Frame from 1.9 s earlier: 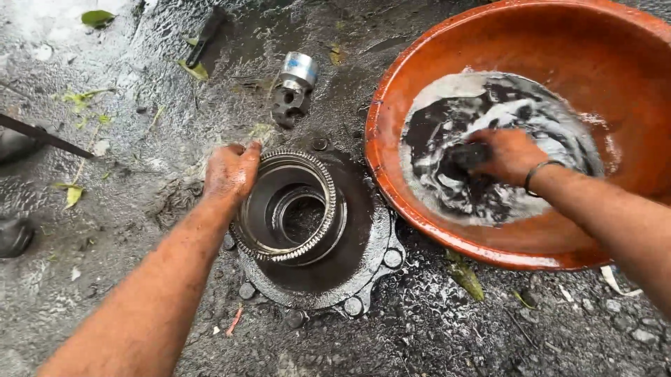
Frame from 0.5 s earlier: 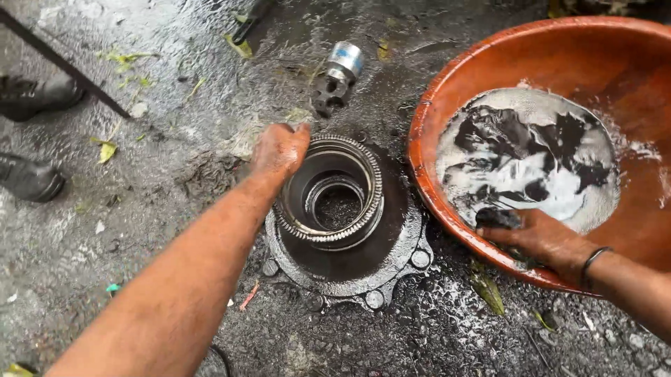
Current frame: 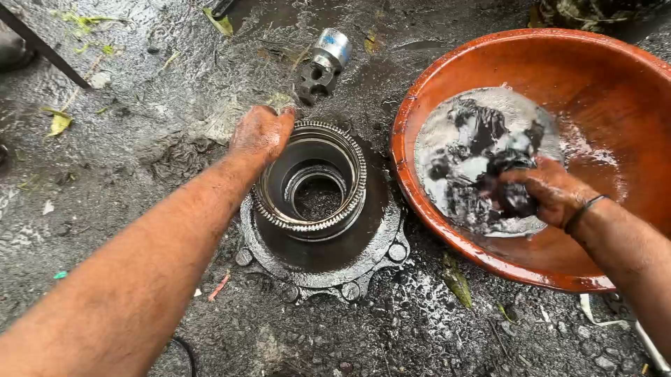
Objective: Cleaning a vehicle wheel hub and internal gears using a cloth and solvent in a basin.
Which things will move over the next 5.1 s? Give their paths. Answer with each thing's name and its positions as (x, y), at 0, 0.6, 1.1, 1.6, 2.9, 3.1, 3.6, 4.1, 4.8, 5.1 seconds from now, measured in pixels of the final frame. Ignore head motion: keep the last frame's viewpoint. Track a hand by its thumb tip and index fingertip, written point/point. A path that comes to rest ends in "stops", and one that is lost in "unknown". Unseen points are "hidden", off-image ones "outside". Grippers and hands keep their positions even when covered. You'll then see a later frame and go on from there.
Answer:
metal wheel hub with studs: (317, 204) (320, 207) (320, 212) (321, 210) (324, 207) (322, 201) (328, 217) (328, 213) (339, 202) (323, 206)
black wet cloth: (511, 183) (606, 68) (503, 187) (526, 181) (539, 150) (542, 145) (558, 141) hidden hidden hidden
left hand: (293, 108)/(276, 125) (295, 112)/(279, 131) (295, 112)/(279, 128) (294, 114)/(278, 130) (296, 117)/(281, 135) (290, 114)/(267, 116) (301, 119)/(286, 132) (304, 114)/(300, 128) (303, 127)/(301, 128) (295, 114)/(296, 125)
right hand: (500, 175)/(494, 169) (563, 64)/(569, 57) (505, 161)/(498, 163) (525, 152)/(521, 153) (561, 163)/(568, 159) (522, 163)/(529, 151) (538, 145)/(526, 113) (386, 229)/(390, 202) (247, 275)/(247, 258) (241, 268)/(238, 241)

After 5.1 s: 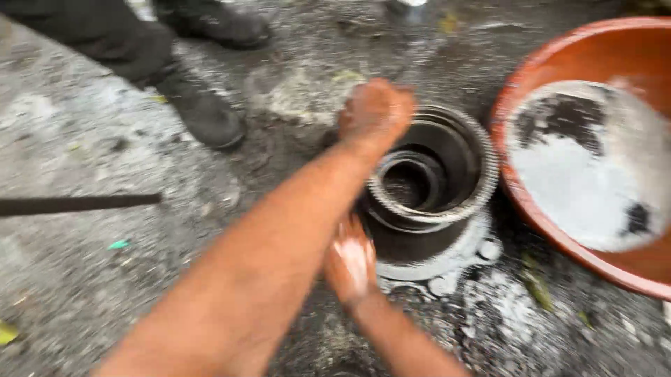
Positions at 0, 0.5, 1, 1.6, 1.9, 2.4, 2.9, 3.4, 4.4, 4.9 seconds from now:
metal wheel hub with studs: (421, 191) (420, 182) (424, 182) (432, 184) (429, 188) (430, 182) (440, 180) (427, 184) stops
black wet cloth: hidden (496, 204) (501, 239) (587, 217) (586, 211) hidden hidden hidden (512, 165) (538, 217)
orange plastic basin: (613, 157) (613, 157) (613, 157) (665, 119) outside (665, 116) stops
left hand: (407, 88)/(398, 101) (425, 76)/(395, 82) (509, 121)/(481, 102) (509, 123)/(485, 108) (508, 126)/(482, 111) (509, 124)/(486, 103) (511, 123)/(491, 101) (500, 122)/(482, 92) (508, 125)/(488, 97) (514, 123)/(491, 92)
right hand: (329, 249)/(325, 221) (488, 220)/(510, 207) (531, 226)/(535, 228) (631, 199)/(628, 194) (656, 184)/(613, 180) (485, 142)/(488, 129) (480, 136)/(477, 121) (461, 109)/(473, 90) (501, 167)/(523, 150) (541, 208)/(552, 198)

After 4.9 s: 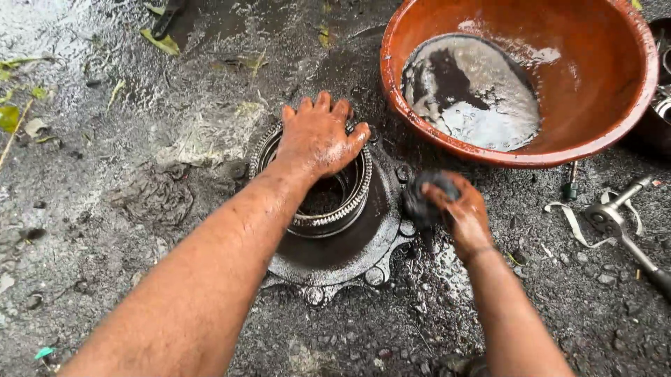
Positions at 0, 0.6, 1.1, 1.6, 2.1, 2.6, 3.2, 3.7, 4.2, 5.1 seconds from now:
black wet cloth: (428, 197) (413, 218) (397, 253) (421, 240) (366, 275) (379, 268) (376, 259) (368, 263) (355, 226) (215, 201)
left hand: (365, 126)/(343, 103) (366, 129)/(344, 105) (369, 128)/(346, 102) (367, 127)/(346, 104) (364, 131)/(343, 110) (363, 131)/(344, 113) (365, 126)/(343, 108) (369, 126)/(343, 110) (328, 78)/(325, 91) (137, 130)/(152, 148)
right hand: (424, 189)/(435, 177) (407, 225)/(423, 207) (391, 265)/(405, 237) (452, 229)/(436, 216) (354, 295)/(352, 276) (367, 257)/(378, 245) (389, 244)/(384, 237) (378, 261)/(372, 257) (351, 225)/(364, 200) (212, 229)/(193, 208)

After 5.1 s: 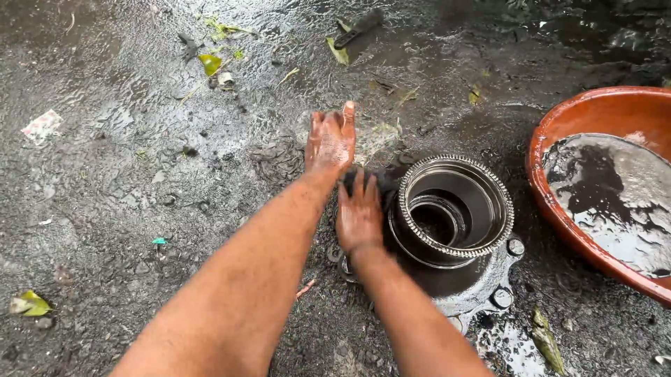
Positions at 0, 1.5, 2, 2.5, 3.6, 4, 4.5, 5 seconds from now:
metal wheel hub with studs: (438, 228) (438, 228) (438, 228) (441, 228) (461, 236) (446, 245) (414, 248) (393, 258)
black wet cloth: (362, 183) (535, 276) (524, 241) (514, 210) (526, 248) (523, 247) (502, 268) (478, 282)
left hand: (352, 106)/(341, 122) (405, 105)/(411, 137) (485, 139)/(462, 114) (484, 144)/(456, 120) (506, 176)/(515, 158) (505, 176)/(504, 160) (455, 172)/(467, 154) (406, 186)/(377, 163)
right hand: (348, 203)/(342, 180) (551, 272)/(547, 264) (444, 166)/(434, 157) (511, 240)/(520, 223) (536, 231)/(522, 231) (542, 233)/(534, 236) (532, 259)/(527, 260) (484, 296)/(495, 262)

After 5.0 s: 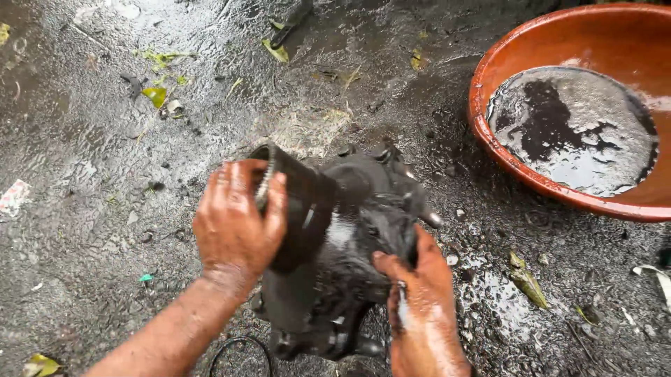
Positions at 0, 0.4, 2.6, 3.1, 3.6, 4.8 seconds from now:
metal wheel hub with studs: (320, 239) (270, 227) (247, 230) (247, 236) (246, 216) (224, 220)
black wet cloth: (377, 241) (291, 238) hidden hidden hidden hidden
left hand: (280, 175)/(254, 161) (200, 169)/(183, 170) (240, 228)/(228, 206) (253, 236)/(233, 209) (250, 216)/(227, 191) (224, 224)/(206, 202)
right hand: (373, 252)/(398, 218) (302, 260)/(339, 219) unknown

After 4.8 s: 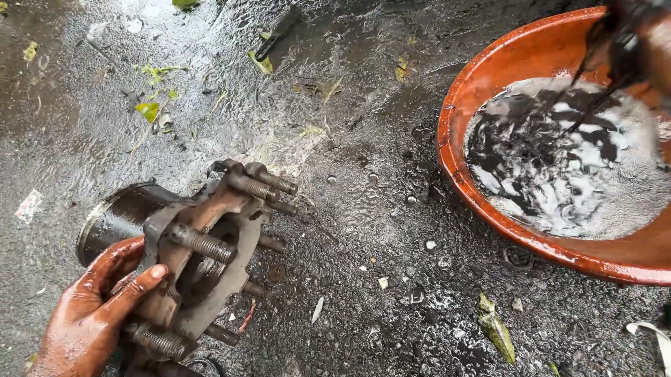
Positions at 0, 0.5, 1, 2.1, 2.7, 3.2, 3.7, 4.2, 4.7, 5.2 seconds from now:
metal wheel hub with studs: (183, 257) (178, 269) (194, 261) (195, 229) (197, 237) (204, 229) (209, 216) (207, 221) (207, 216) (207, 224)
black wet cloth: hidden hidden hidden (246, 229) (235, 280) (223, 255) (236, 239) (250, 222) (230, 255) (260, 203)
left hand: (154, 276)/(145, 249) (157, 280)/(146, 248) (191, 263)/(184, 231) (188, 243)/(180, 216) (190, 247)/(182, 216) (189, 240)/(180, 215) (189, 232)/(181, 207) stops

